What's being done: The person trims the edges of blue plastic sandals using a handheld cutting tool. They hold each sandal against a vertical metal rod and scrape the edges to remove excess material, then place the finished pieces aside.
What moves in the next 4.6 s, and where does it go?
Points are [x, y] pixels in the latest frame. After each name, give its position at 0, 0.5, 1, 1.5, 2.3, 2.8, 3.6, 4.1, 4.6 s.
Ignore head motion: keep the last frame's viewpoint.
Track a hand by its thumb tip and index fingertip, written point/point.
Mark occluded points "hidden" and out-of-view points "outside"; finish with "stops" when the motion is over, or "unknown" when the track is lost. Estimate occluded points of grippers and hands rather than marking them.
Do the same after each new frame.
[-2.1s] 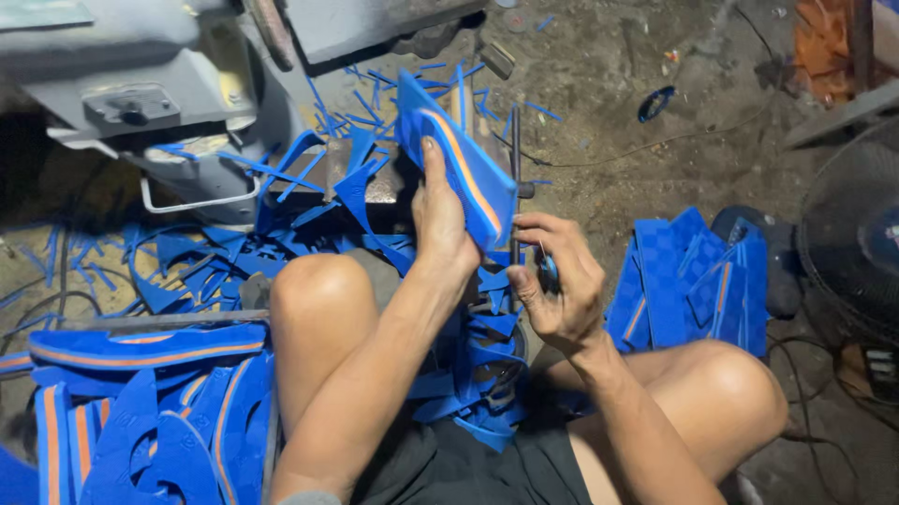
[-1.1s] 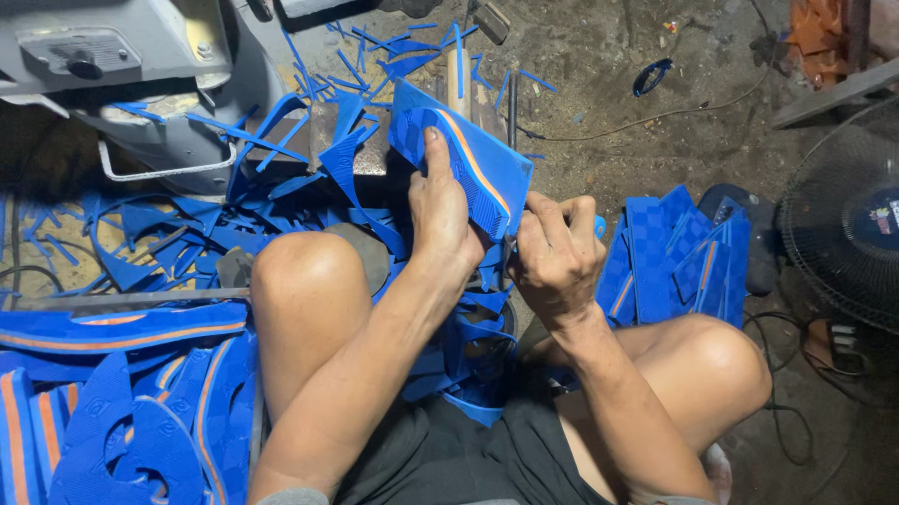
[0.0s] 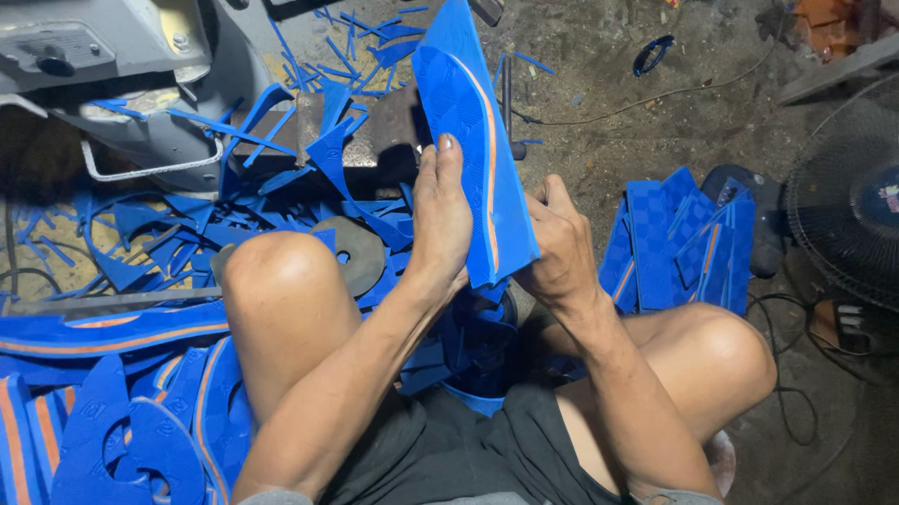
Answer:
blue foam sandal piece with orange stripe: [476, 147] [487, 183] [486, 190] [489, 204] [458, 209] [465, 232] [466, 221] [468, 219] [456, 213]
left hand: [443, 139]/[467, 135] [460, 167]/[487, 170] [459, 171]/[488, 174] [463, 188]/[487, 185] [443, 192]/[465, 217] [436, 217]/[443, 226] [436, 213]/[440, 225] [435, 212]/[438, 222] [439, 190]/[461, 209]
right hand: [492, 231]/[496, 214] [509, 209]/[513, 205] [504, 206]/[509, 200] [494, 195]/[510, 193] [511, 191]/[495, 181] [509, 204]/[493, 194] [484, 171]/[488, 159] [485, 177]/[492, 174] [550, 160]/[547, 156]

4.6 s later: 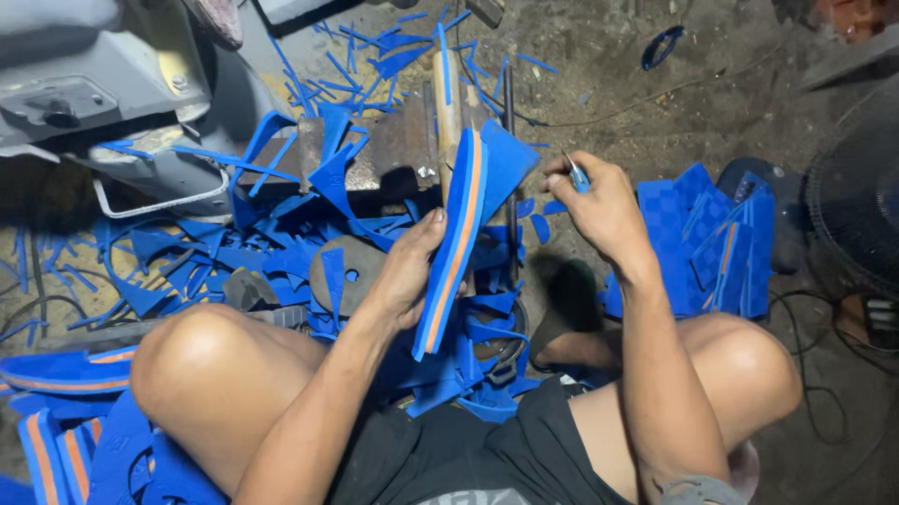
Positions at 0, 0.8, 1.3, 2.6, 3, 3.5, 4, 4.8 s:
blue foam sandal piece with orange stripe: [459, 236] [434, 167] [445, 184] [420, 151] [402, 154] [358, 126] [446, 146] [457, 218]
small blue-handled knife: [577, 177] [533, 281] [557, 255] [548, 243] [513, 276] [520, 281] [507, 296] [543, 208]
left hand: [441, 214]/[464, 230] [404, 164]/[448, 168] [422, 153]/[435, 168] [393, 156]/[414, 149] [378, 164]/[377, 149] [346, 167]/[321, 141] [415, 159]/[416, 143] [435, 218]/[456, 236]
right hand: [553, 178]/[550, 173] [514, 268]/[495, 279] [501, 268]/[503, 224] [492, 251]/[491, 238] [482, 274]/[491, 242] [474, 298]/[486, 277] [477, 320]/[479, 319] [531, 208]/[539, 201]

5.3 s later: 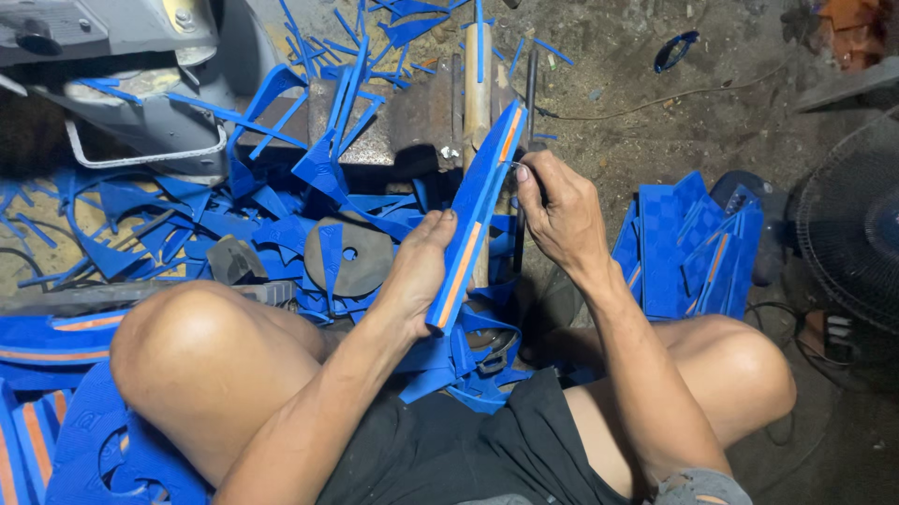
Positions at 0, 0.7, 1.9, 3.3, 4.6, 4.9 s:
blue foam sandal piece with orange stripe: [476, 210] [476, 213] [477, 212] [494, 201] [551, 189] [496, 183]
small blue-handled knife: [534, 180] hidden hidden [527, 282] [568, 331] [610, 238]
left hand: [450, 210]/[472, 223] [452, 211]/[470, 229] [450, 210]/[469, 222] [463, 206]/[476, 225] [481, 190]/[488, 184] [474, 193]/[494, 198]
right hand: [521, 171]/[522, 167] [513, 175]/[516, 175] [505, 176]/[507, 184] [503, 205]/[490, 219] [525, 265]/[527, 285] [595, 218]/[591, 212]

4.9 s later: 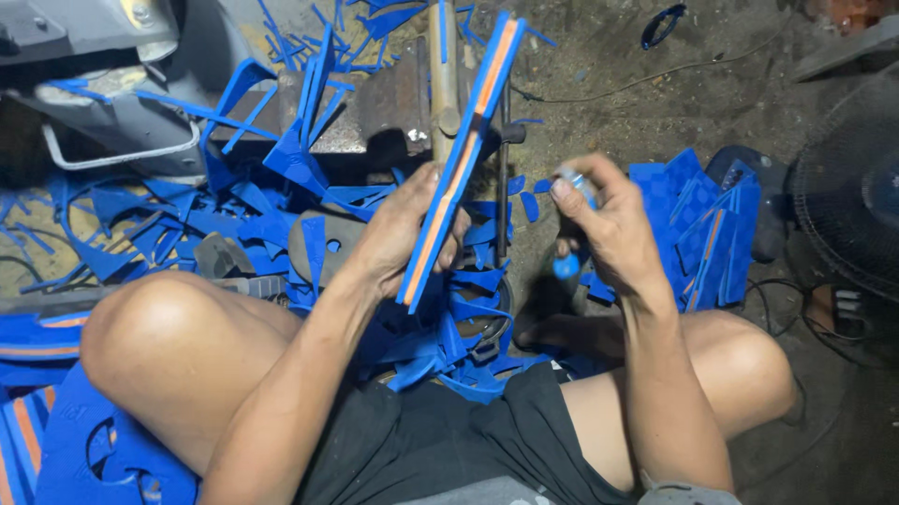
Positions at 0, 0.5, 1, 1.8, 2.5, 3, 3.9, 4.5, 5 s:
blue foam sandal piece with orange stripe: [461, 161] [460, 151] [441, 172] [445, 192] [448, 194] [447, 193] [469, 179] [507, 177] [531, 187]
small blue-handled knife: [576, 210] [596, 221] [548, 261] [487, 164] hidden hidden [494, 299] [509, 311] [522, 330]
left hand: [438, 172]/[461, 177] [400, 170]/[439, 194] [408, 166]/[430, 161] [419, 190]/[435, 200] [417, 193]/[428, 193] [418, 185]/[438, 196] [430, 174]/[456, 186] [453, 173]/[475, 191] [461, 185]/[480, 196]
right hand: [558, 190]/[556, 185] [595, 166]/[594, 173] [534, 240]/[532, 232] [475, 171]/[476, 170] [467, 174]/[467, 180] [457, 184]/[446, 182] [466, 225]/[458, 244] [478, 232]/[476, 252] [479, 260]/[482, 282]

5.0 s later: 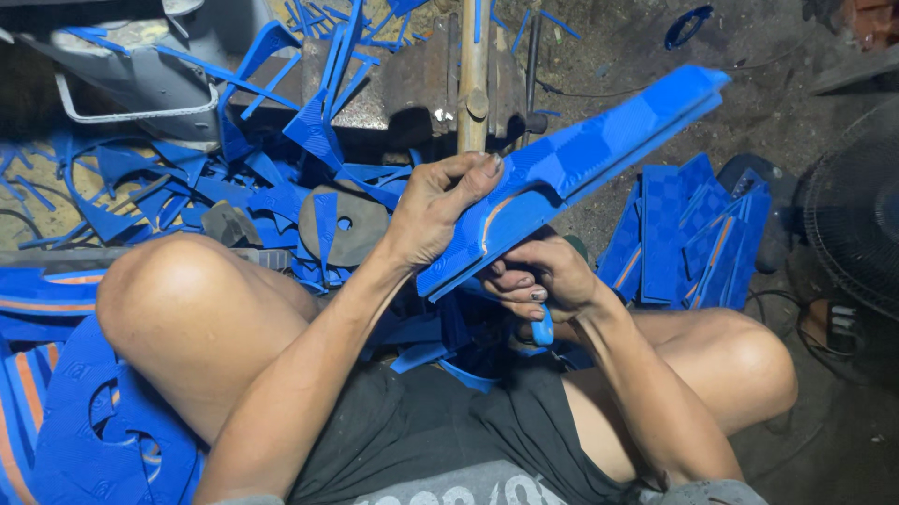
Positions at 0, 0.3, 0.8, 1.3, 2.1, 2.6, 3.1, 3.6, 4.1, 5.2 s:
blue foam sandal piece with orange stripe: [562, 175] [566, 176] [474, 99] [459, 103] [477, 208] [475, 203] [485, 214] [496, 237] [507, 276] [412, 80]
small blue-handled knife: [541, 320] [554, 321] [545, 253] [563, 208] [519, 215] [500, 213] [500, 219] [544, 170] [584, 124] [497, 247]
left hand: [492, 168]/[507, 181] [498, 175]/[511, 176] [431, 121]/[446, 108] [426, 126]/[443, 110] [463, 128]/[483, 146] [463, 133]/[478, 132] [473, 145]/[493, 155] [494, 167]/[506, 165] [517, 209]/[516, 203] [377, 86]/[378, 85]
right hand: [502, 246]/[503, 269] [512, 255]/[513, 280] [533, 217]/[525, 208] [541, 193]/[540, 196] [514, 218]/[516, 184] [496, 219]/[506, 190] [496, 215]/[513, 188] [512, 175]/[533, 173] [569, 126]/[571, 120] [496, 257]/[487, 226]

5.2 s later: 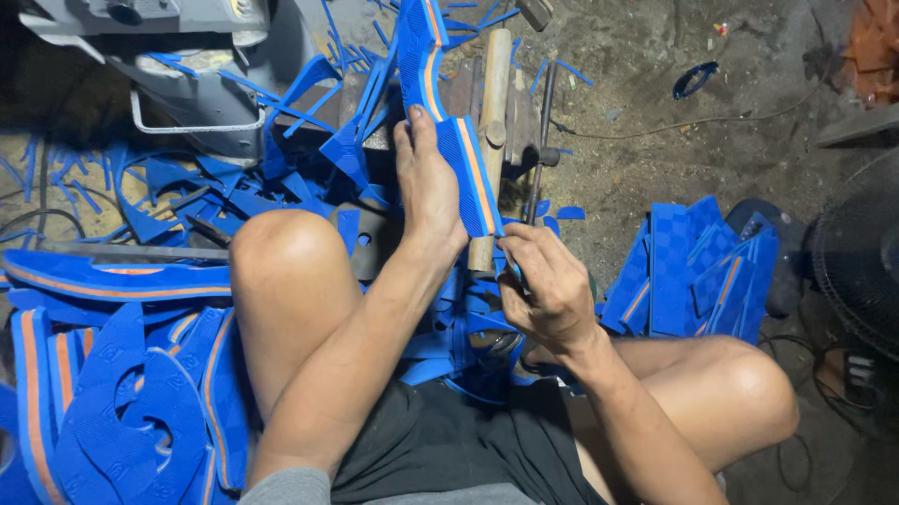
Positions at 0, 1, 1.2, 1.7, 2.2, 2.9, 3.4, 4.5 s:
blue foam sandal piece with orange stripe: [441, 112] [467, 133] [488, 147] [499, 162] [455, 111] [438, 170] [500, 230] [519, 262]
small blue-handled knife: [511, 261] hidden hidden [579, 195] [546, 229] [546, 274] [582, 239] [550, 224]
left hand: [410, 114]/[409, 116] [448, 134]/[471, 149] [464, 147]/[474, 146] [476, 156]/[474, 146] [419, 109]/[406, 98] [370, 54]/[379, 37] [480, 162]/[504, 169] [513, 192]/[532, 185]
right hand: [509, 272]/[503, 240] [492, 251]/[510, 236] [509, 232]/[522, 219] [556, 196]/[548, 190] [509, 236]/[521, 233] [507, 280]/[533, 273] [566, 237]/[569, 217] [564, 219]/[571, 214]

